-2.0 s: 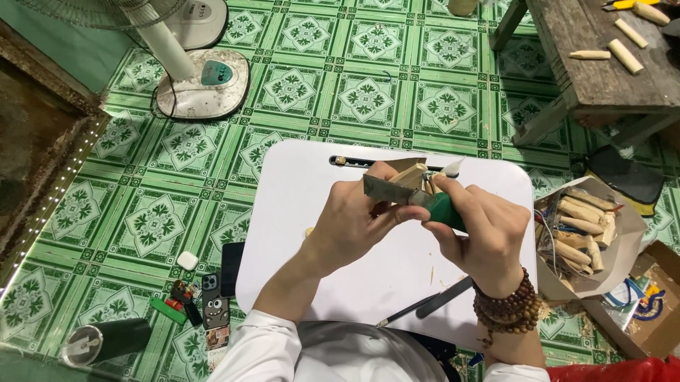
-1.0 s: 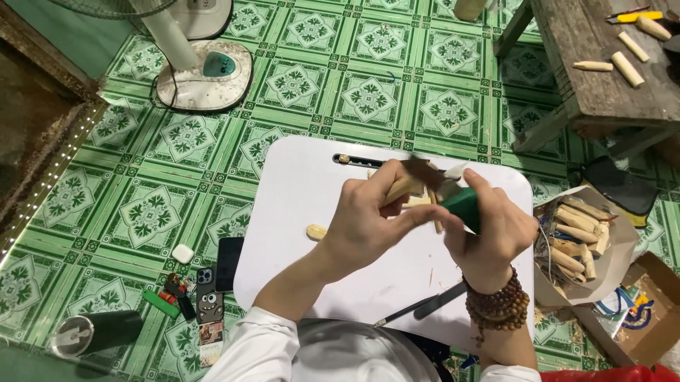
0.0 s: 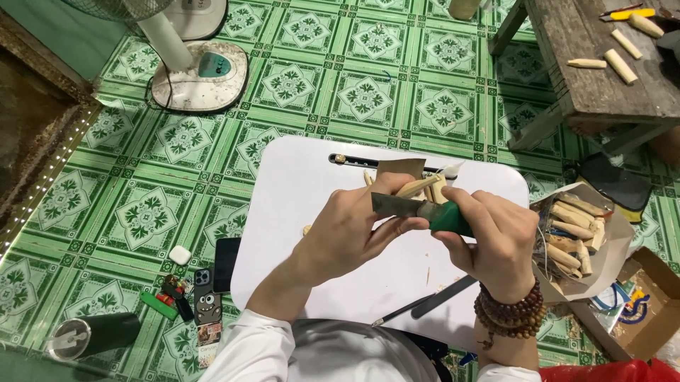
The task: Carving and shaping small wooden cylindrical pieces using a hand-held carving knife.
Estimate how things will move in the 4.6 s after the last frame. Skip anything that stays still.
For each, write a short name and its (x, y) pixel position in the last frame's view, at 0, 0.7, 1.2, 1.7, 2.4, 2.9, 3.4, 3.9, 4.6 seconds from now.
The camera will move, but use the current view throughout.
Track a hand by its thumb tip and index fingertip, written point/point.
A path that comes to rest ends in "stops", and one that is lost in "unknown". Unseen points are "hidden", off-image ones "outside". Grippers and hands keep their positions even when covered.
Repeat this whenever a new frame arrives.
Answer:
green-handled carving knife: (426, 210) (453, 186) (474, 192) (428, 211) (438, 208) (431, 210) (426, 206) stops
left hand: (424, 217)/(423, 189) (425, 199)/(411, 201) (410, 195)/(410, 183) (429, 221)/(424, 190) (443, 225)/(421, 179) (435, 223)/(415, 185) (431, 220)/(412, 193) (431, 221)/(428, 183) (428, 220)/(425, 182)
right hand: (435, 232)/(440, 188) (447, 211)/(471, 169) (473, 224)/(474, 187) (432, 235)/(440, 197) (451, 227)/(438, 185) (430, 228)/(445, 187) (433, 230)/(451, 186) (437, 228)/(445, 182) (434, 230)/(452, 185)

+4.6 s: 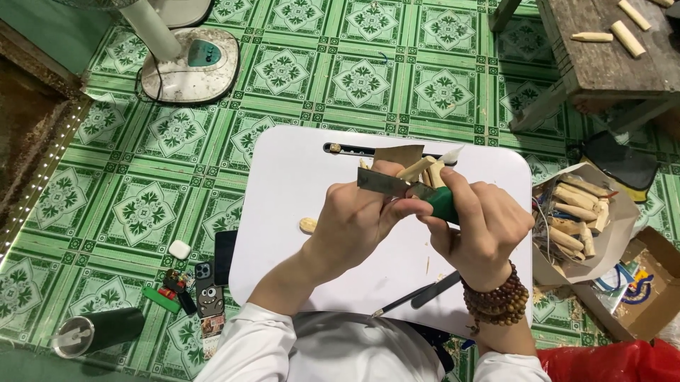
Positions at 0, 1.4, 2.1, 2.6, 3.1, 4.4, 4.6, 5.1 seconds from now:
green-handled carving knife: (419, 192) (422, 188) (422, 190) (428, 199) (429, 203) (429, 197) (428, 203) (425, 208)
small pale whittled wooden stick: (412, 171) (405, 174) (417, 169) (419, 178) (421, 183) (415, 180) (406, 183) (408, 186)
left hand: (421, 209)/(417, 170) (418, 204)/(419, 183) (421, 206)/(413, 187) (426, 217)/(431, 169) (433, 218)/(419, 176) (421, 212)/(428, 183) (426, 222)/(416, 202) (424, 229)/(409, 195)
right hand: (427, 220)/(446, 172) (426, 216)/(451, 171) (429, 219)/(449, 172) (442, 225)/(442, 179) (444, 231)/(447, 186) (437, 223)/(451, 175) (442, 226)/(445, 178) (442, 232)/(443, 186)

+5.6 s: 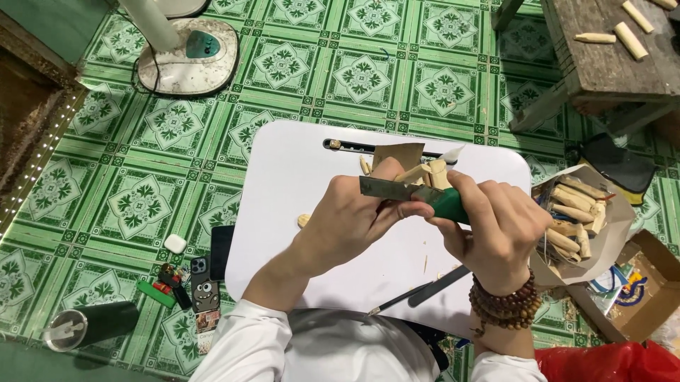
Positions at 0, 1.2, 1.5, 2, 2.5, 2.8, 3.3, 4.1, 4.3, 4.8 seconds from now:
green-handled carving knife: (423, 195) (426, 202) (422, 198) (455, 184) (429, 196) (435, 193) (496, 168) (476, 182) (445, 190) (424, 203)
small pale whittled wooden stick: (410, 176) (417, 186) (416, 183) (398, 188) (419, 175) (421, 174) (410, 181) (406, 172) (405, 167) (415, 173)
left hand: (422, 213)/(403, 195) (426, 224)/(424, 187) (423, 219)/(425, 183) (431, 213)/(404, 200) (426, 213)/(425, 180) (432, 197)/(419, 190) (425, 193)/(422, 183) (398, 177)/(429, 169) (392, 175)/(422, 182) (424, 223)/(435, 184)
right hand: (434, 223)/(453, 175) (442, 227)/(451, 179) (435, 225)/(453, 177) (466, 213)/(482, 166) (441, 224)/(447, 174) (435, 219)/(454, 167) (488, 205)/(500, 151) (472, 204)/(467, 158) (442, 218)/(444, 168) (422, 225)/(431, 176)

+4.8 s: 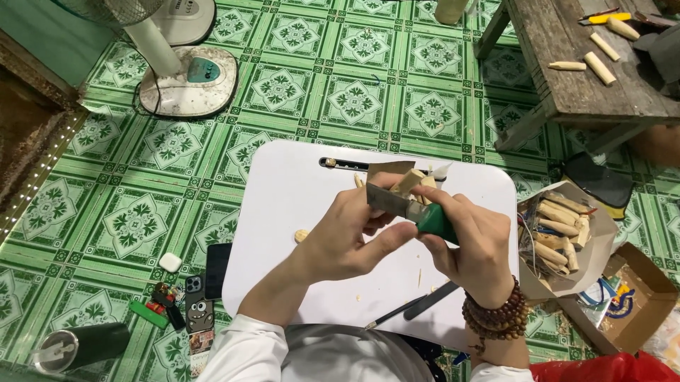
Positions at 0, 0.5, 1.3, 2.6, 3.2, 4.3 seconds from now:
green-handled carving knife: (415, 212) (416, 202) (426, 201) (425, 207) (462, 188) (424, 203)
small pale whittled wooden stick: (406, 184) (403, 181) (399, 190) (405, 194) (394, 192) (400, 190)
left hand: (415, 229)/(425, 194) (418, 203)/(407, 195) (423, 208)/(405, 203) (405, 209)/(412, 181) (415, 198)/(407, 195) (411, 206)/(407, 195)
right hand: (414, 233)/(421, 188) (416, 219)/(433, 179) (425, 223)/(446, 177) (433, 226)/(446, 184) (445, 206)/(477, 166) (422, 226)/(444, 185)

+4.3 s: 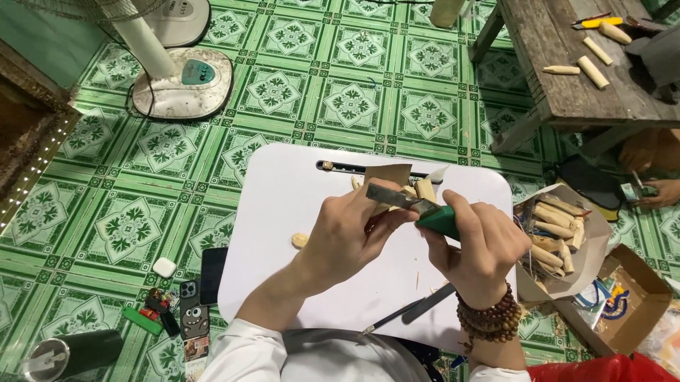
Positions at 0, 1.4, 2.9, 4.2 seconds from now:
green-handled carving knife: (423, 208) (462, 214) (448, 215) (421, 218)
small pale whittled wooden stick: (399, 195) (396, 199) (381, 198) (393, 205)
left hand: (411, 212)/(407, 201) (415, 224)/(413, 196) (413, 232)/(400, 197) (423, 252)/(414, 216)
right hand: (421, 231)/(443, 190) (441, 226)/(470, 191) (453, 238)/(459, 202) (418, 246)/(446, 208)

